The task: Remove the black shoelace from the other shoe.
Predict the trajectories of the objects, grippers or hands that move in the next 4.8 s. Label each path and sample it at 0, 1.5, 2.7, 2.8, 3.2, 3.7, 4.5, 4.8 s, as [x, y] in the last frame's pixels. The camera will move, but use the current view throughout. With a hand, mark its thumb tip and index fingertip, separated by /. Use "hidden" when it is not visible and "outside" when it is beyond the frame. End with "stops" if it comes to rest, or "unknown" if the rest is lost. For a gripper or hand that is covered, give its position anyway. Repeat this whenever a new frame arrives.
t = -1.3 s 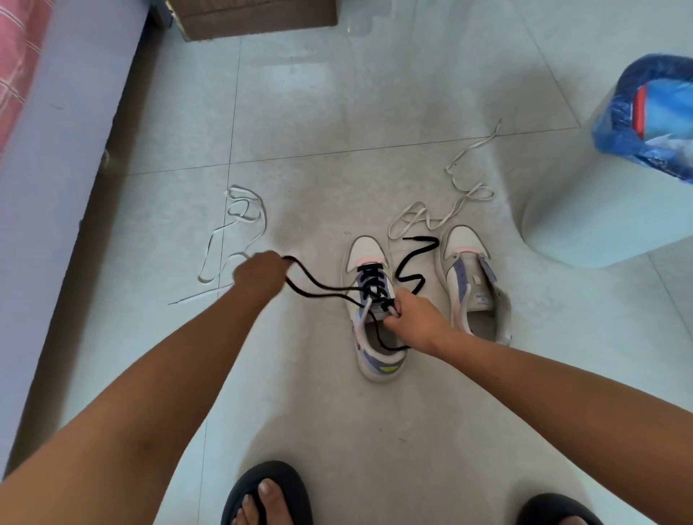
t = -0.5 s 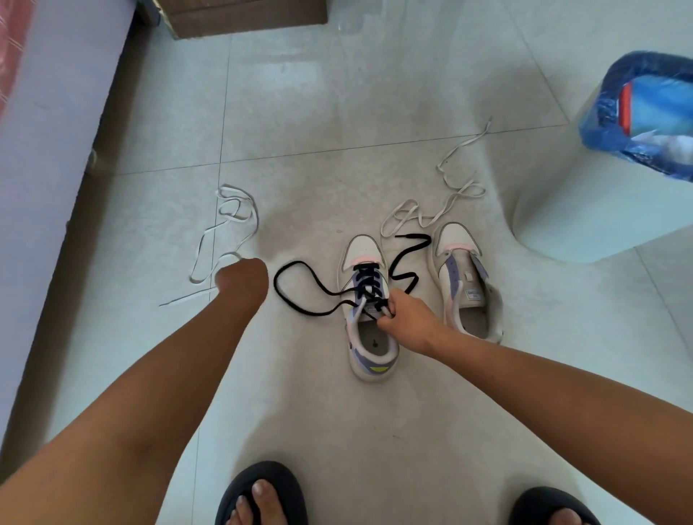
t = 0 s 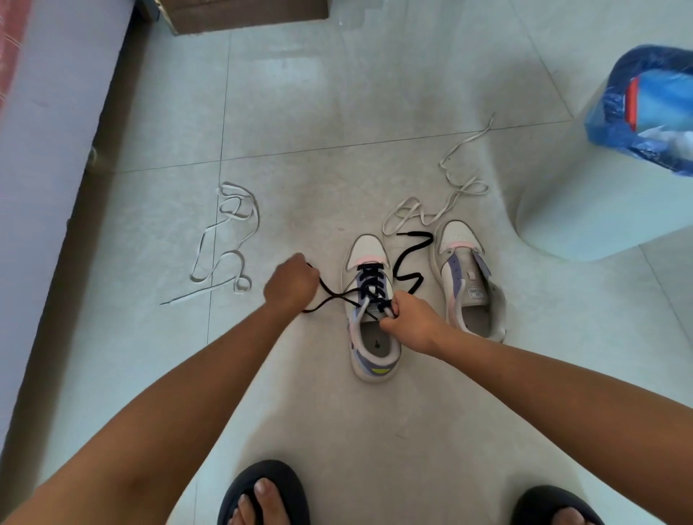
black shoelace: [366, 289] [350, 287] [347, 287] [348, 287] [359, 290] stops
left hand: [310, 271]/[306, 279] [360, 323]/[344, 301] [355, 328]/[343, 322] [356, 328]/[343, 322] [353, 330]/[341, 323] [350, 330]/[339, 323] [347, 334]/[335, 324] [344, 334]/[333, 326]
right hand: [382, 319]/[394, 315] [370, 311]/[385, 306] [402, 290]/[391, 287] [392, 297]/[395, 296] [403, 288]/[409, 281] [410, 252]/[426, 265] [390, 289]/[405, 316] [427, 251]/[428, 259]

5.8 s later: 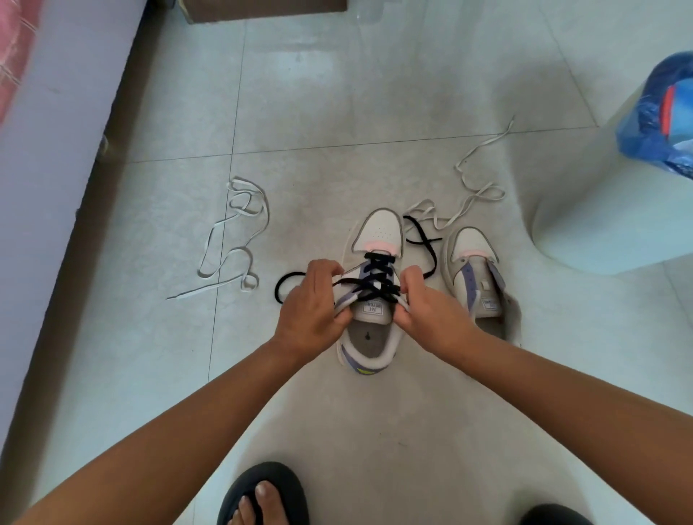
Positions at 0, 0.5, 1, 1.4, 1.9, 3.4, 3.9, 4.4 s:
white and purple sneaker: [372, 294] [375, 316] [372, 339] [372, 338] [373, 339] [378, 329] [379, 334] [380, 336]
black shoelace: [376, 279] [377, 289] [373, 307] [353, 304] [375, 311] stops
left hand: [344, 304]/[339, 269] [347, 316]/[342, 299] [366, 341]/[365, 337] [311, 245]/[302, 264] [279, 340]/[267, 339] [356, 313]/[348, 332] [363, 319]/[356, 331] [360, 315]/[352, 335]
right hand: [399, 299]/[406, 287] [403, 312]/[407, 303] [382, 334]/[380, 319] [384, 317]/[389, 322] [482, 222]/[482, 227] [389, 335]/[392, 323] [392, 340]/[396, 329] [392, 342]/[395, 330]

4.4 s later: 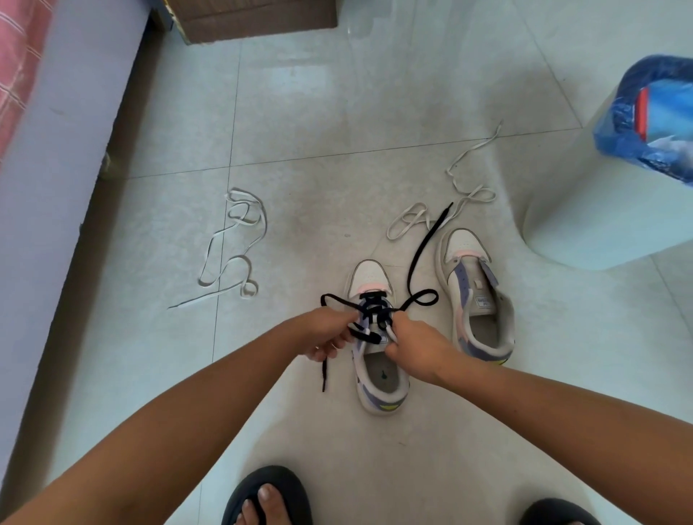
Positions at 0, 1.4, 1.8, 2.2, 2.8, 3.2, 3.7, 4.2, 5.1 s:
left hand: [357, 317]/[350, 336] [323, 311]/[322, 319] [375, 332]/[359, 324] [361, 341]/[350, 335] [349, 343]/[352, 322] [349, 343]/[350, 322] [348, 342]/[348, 322] [341, 349]/[345, 330] [335, 360]/[337, 339]
right hand: [389, 342]/[392, 331] [389, 342]/[392, 330] [384, 318]/[394, 321] [406, 315]/[395, 308] [417, 297]/[414, 289] [415, 282]/[409, 277] [428, 255]/[427, 265] [405, 301]/[409, 314] [473, 199]/[479, 202]

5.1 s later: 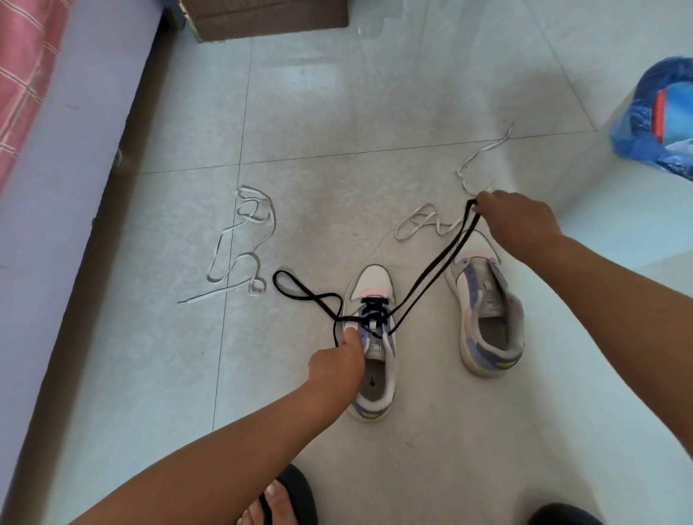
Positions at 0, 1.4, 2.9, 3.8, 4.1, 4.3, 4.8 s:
white and purple sneaker: [371, 342] [376, 335] [391, 335] stops
black shoelace: [376, 312] [378, 312] [365, 306] [367, 303] [357, 308] [357, 307] [343, 306]
left hand: [342, 358]/[344, 338] [341, 338]/[334, 342] [280, 275]/[273, 296] [375, 316]/[373, 311] [298, 304]/[298, 300] [329, 313]/[317, 309] [372, 324]/[368, 329]
right hand: [484, 200]/[491, 203] [408, 331]/[411, 323] [411, 323]/[416, 315] [409, 325]/[413, 318] [410, 324]/[413, 316] [411, 325]/[405, 315] [402, 337]/[392, 323]

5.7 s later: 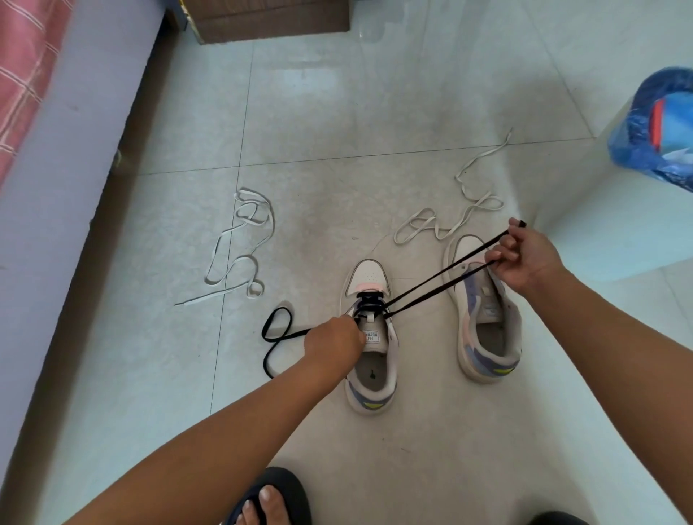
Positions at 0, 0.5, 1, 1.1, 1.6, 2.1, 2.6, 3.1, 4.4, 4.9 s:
white and purple sneaker: [370, 337] [367, 336] [373, 332] [377, 331] [384, 342] [388, 339] stops
left hand: [349, 327]/[346, 334] [359, 301]/[341, 310] [355, 303]/[352, 295] [347, 319]/[349, 301] [335, 298]/[333, 294] [314, 293]/[312, 298] [336, 325]/[328, 325] [353, 202]/[361, 194] [319, 313]/[317, 330] [378, 315]/[372, 332]
right hand: [505, 234]/[514, 222] [389, 297]/[400, 288] [390, 325]/[391, 310] [394, 324]/[393, 309] [404, 335]/[407, 327] [410, 332]/[411, 326] [407, 328]/[413, 320] [405, 330]/[413, 320] stops

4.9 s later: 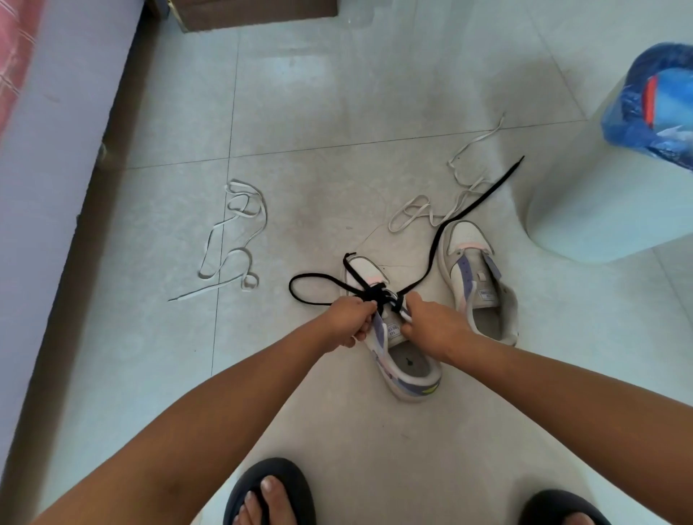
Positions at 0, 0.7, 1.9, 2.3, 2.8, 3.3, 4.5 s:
white and purple sneaker: [390, 328] [397, 323] [384, 326] [383, 327] [384, 328] [383, 331] [374, 330]
black shoelace: [378, 294] [388, 288] [365, 284] [347, 282] [347, 282] [346, 283] [347, 289]
left hand: [374, 303]/[369, 320] [276, 291]/[266, 308] [373, 323]/[371, 305] [371, 326]/[366, 308] [359, 328]/[352, 321] [348, 341]/[351, 322] [338, 343]/[343, 324]
right hand: [402, 321]/[410, 311] [412, 318]/[421, 310] [316, 203]/[308, 193] [399, 293]/[410, 300] [403, 305]/[396, 296] [398, 302]/[401, 314] [394, 297]/[405, 320]

